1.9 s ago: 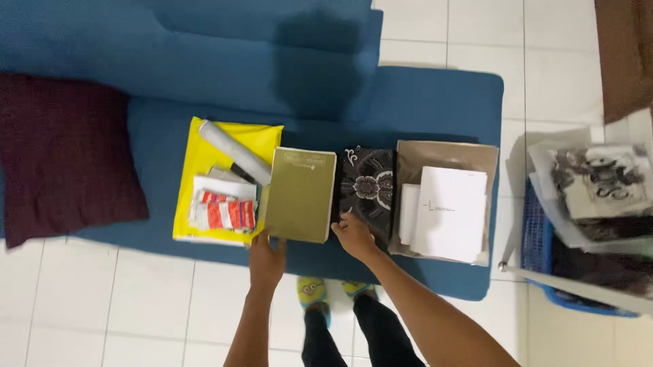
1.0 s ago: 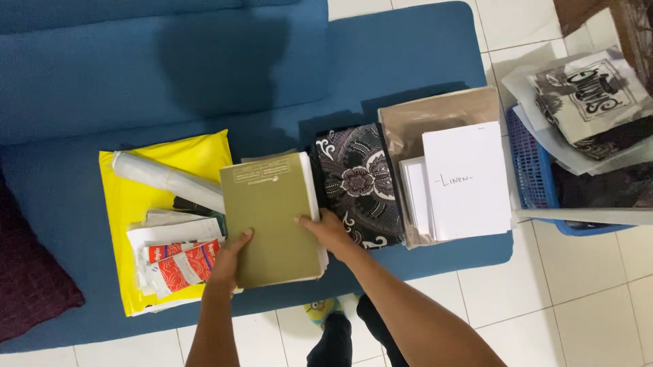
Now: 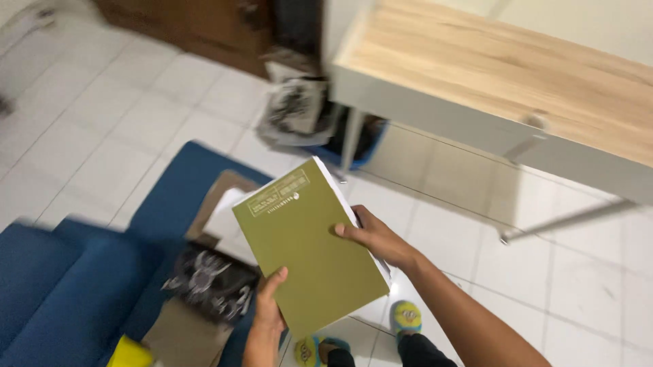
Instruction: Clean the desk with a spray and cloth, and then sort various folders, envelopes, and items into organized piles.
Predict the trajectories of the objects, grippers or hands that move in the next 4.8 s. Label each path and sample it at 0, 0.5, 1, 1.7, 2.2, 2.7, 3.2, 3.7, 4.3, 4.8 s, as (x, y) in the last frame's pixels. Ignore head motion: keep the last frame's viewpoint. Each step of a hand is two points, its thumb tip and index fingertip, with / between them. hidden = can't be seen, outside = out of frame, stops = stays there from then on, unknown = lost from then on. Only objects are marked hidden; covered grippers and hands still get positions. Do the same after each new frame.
thick paper stack with olive green cover: (311, 246) (556, 146) (567, 25) (530, 6) (531, 4) (526, 5) (440, 9) outside (491, 2) (627, 36)
left hand: (284, 270)/(292, 255) (471, 174)/(474, 169) (528, 52)/(526, 50) (515, 23)/(502, 27) (523, 20)/(504, 29) (518, 23)/(503, 31) (433, 25)/(423, 30) (381, 12)/(375, 22) (465, 14)/(460, 24) (587, 54)/(577, 58)
right hand: (340, 226)/(348, 214) (631, 131)/(582, 125) (598, 128)/(602, 112) (558, 107)/(555, 105) (594, 103)/(611, 97) (597, 105)/(622, 103) (486, 50)/(490, 38) (459, 54)/(468, 45) (557, 77)/(554, 83) outside

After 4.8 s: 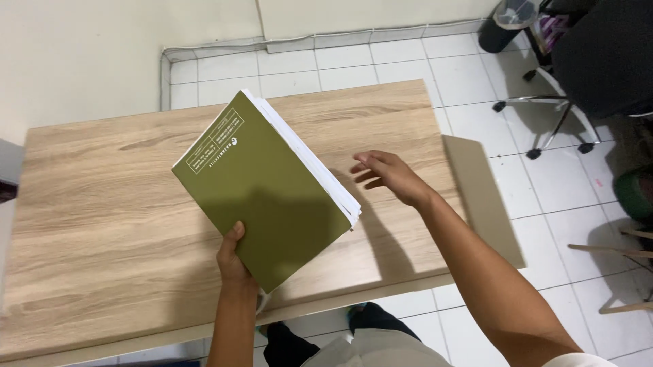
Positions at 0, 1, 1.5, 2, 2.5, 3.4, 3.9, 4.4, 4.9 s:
thick paper stack with olive green cover: (265, 189) (422, 206) (422, 225) (426, 192) (442, 186) (450, 194) (455, 189) (469, 181) (487, 188)
left hand: (238, 225)/(247, 209) (396, 265)/(367, 218) (373, 229)/(361, 205) (408, 235)/(389, 216) (398, 219)/(396, 212) (413, 225)/(436, 222) (410, 216)/(434, 216) (427, 214)/(411, 192) (418, 239)/(405, 234)
right hand: (363, 155)/(354, 158) (426, 222)/(412, 197) (443, 211)/(432, 180) (505, 208)/(467, 157) (448, 175)/(444, 146) (413, 163)/(403, 161) (490, 129)/(491, 121) (446, 195)/(485, 136) (491, 211)/(435, 167)

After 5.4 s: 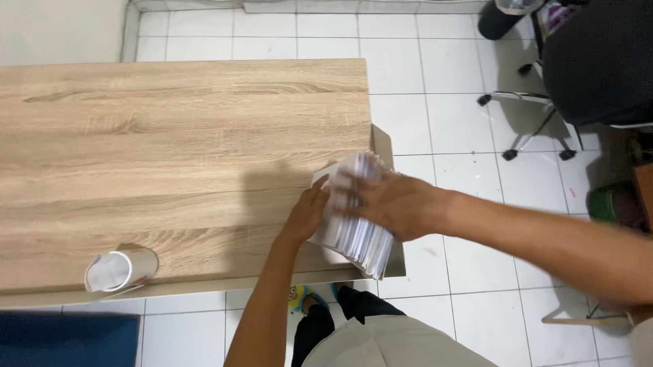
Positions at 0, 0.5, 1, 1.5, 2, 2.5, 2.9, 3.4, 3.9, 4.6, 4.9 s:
thick paper stack with olive green cover: (355, 216) (367, 210) (387, 221) (391, 218) (389, 226) (391, 225) (392, 224) (392, 240) stops
left hand: (327, 188)/(329, 177) (334, 185)/(329, 177) (359, 218)/(356, 162) (356, 207)/(368, 190) (352, 208)/(378, 176) (364, 208)/(367, 185) (349, 216)/(357, 175) (314, 209)/(317, 171) (200, 304)/(188, 273) outside outside
right hand: (399, 230)/(338, 219) (385, 219)/(410, 186) (413, 225)/(429, 201) (425, 256)/(413, 254) (450, 237)/(454, 220) (423, 229)/(427, 236) (438, 225)/(440, 223) (394, 218)/(399, 189) (255, 310)/(241, 271) outside outside

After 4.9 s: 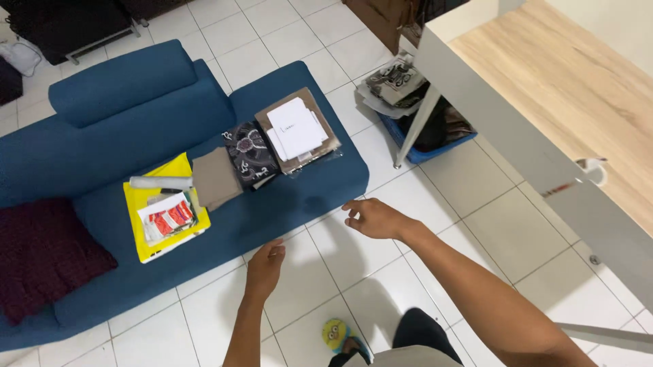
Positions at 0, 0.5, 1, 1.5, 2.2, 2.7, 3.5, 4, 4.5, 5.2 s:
white booklets labeled Linen: (297, 127) (297, 127) (293, 127) (294, 123) (383, 96) outside outside outside outside outside
left hand: (282, 248)/(283, 240) (285, 165)/(279, 161) (292, 144)/(278, 148) (292, 138)/(288, 139) (363, 100)/(370, 95) (617, 164)/(629, 151) outside outside outside outside
right hand: (348, 221)/(346, 209) (322, 147)/(321, 141) (315, 143)/(315, 129) (316, 139)/(317, 123) (401, 108)/(410, 103) outside outside outside outside outside

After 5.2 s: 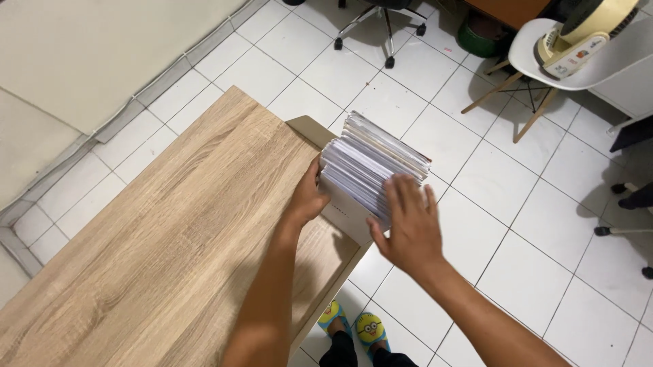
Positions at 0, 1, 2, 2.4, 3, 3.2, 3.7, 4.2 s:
thick paper stack with olive green cover: (380, 163) (364, 177) (360, 184) (366, 146) (377, 161) (377, 161) (365, 179) (361, 185)
thin white booklet with small print: hidden (358, 161) (350, 158) (362, 197) (339, 204) (347, 207) hidden hidden
left hand: (328, 195)/(323, 151) (326, 206)/(319, 166) (327, 205)/(320, 163) (329, 193)/(322, 160) (314, 201)/(321, 165) (327, 206)/(325, 163) (331, 208)/(321, 177) (333, 209)/(318, 173)
right hand: (375, 218)/(390, 182) (382, 183)/(377, 164) (385, 159)/(370, 145) (441, 205)/(436, 183) (366, 211)/(354, 193) (378, 195)/(383, 168) (389, 182)/(379, 169) (374, 166)/(377, 168)

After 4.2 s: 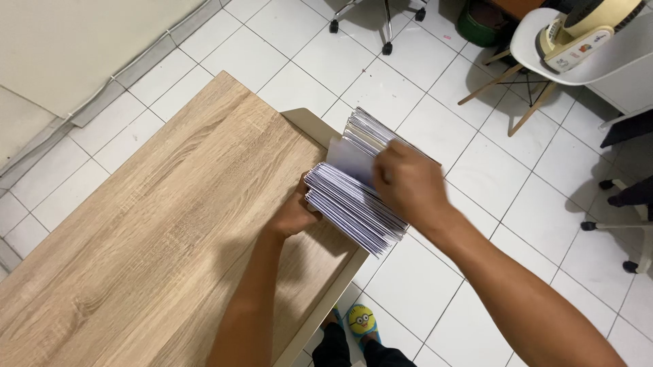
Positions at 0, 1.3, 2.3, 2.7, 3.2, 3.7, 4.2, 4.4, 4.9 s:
thick paper stack with olive green cover: (365, 189) (386, 157) (386, 167) (389, 163) (385, 169) (387, 166) (369, 195) (381, 189) (385, 158)
white booklet with handwritten title: (352, 162) (344, 208) hidden hidden hidden hidden hidden hidden hidden
white booklet with large handwriting: hidden hidden hidden hidden (369, 152) (368, 147) (375, 102) (381, 69) (349, 195)
left hand: (332, 209)/(317, 170) (330, 212)/(315, 170) (324, 188)/(329, 174) (343, 203)/(337, 176) (339, 182)/(333, 159) (316, 204)/(315, 186) (313, 180)/(318, 165) (311, 174)/(318, 160) (284, 179)/(292, 164)
right hand: (381, 170)/(384, 172) (373, 218)/(378, 191) (376, 229)/(389, 186) (379, 224)/(394, 182) (402, 183)/(389, 160) (397, 173)/(392, 172) (427, 112)/(433, 101) (471, 114)/(484, 105) (384, 224)/(392, 227)

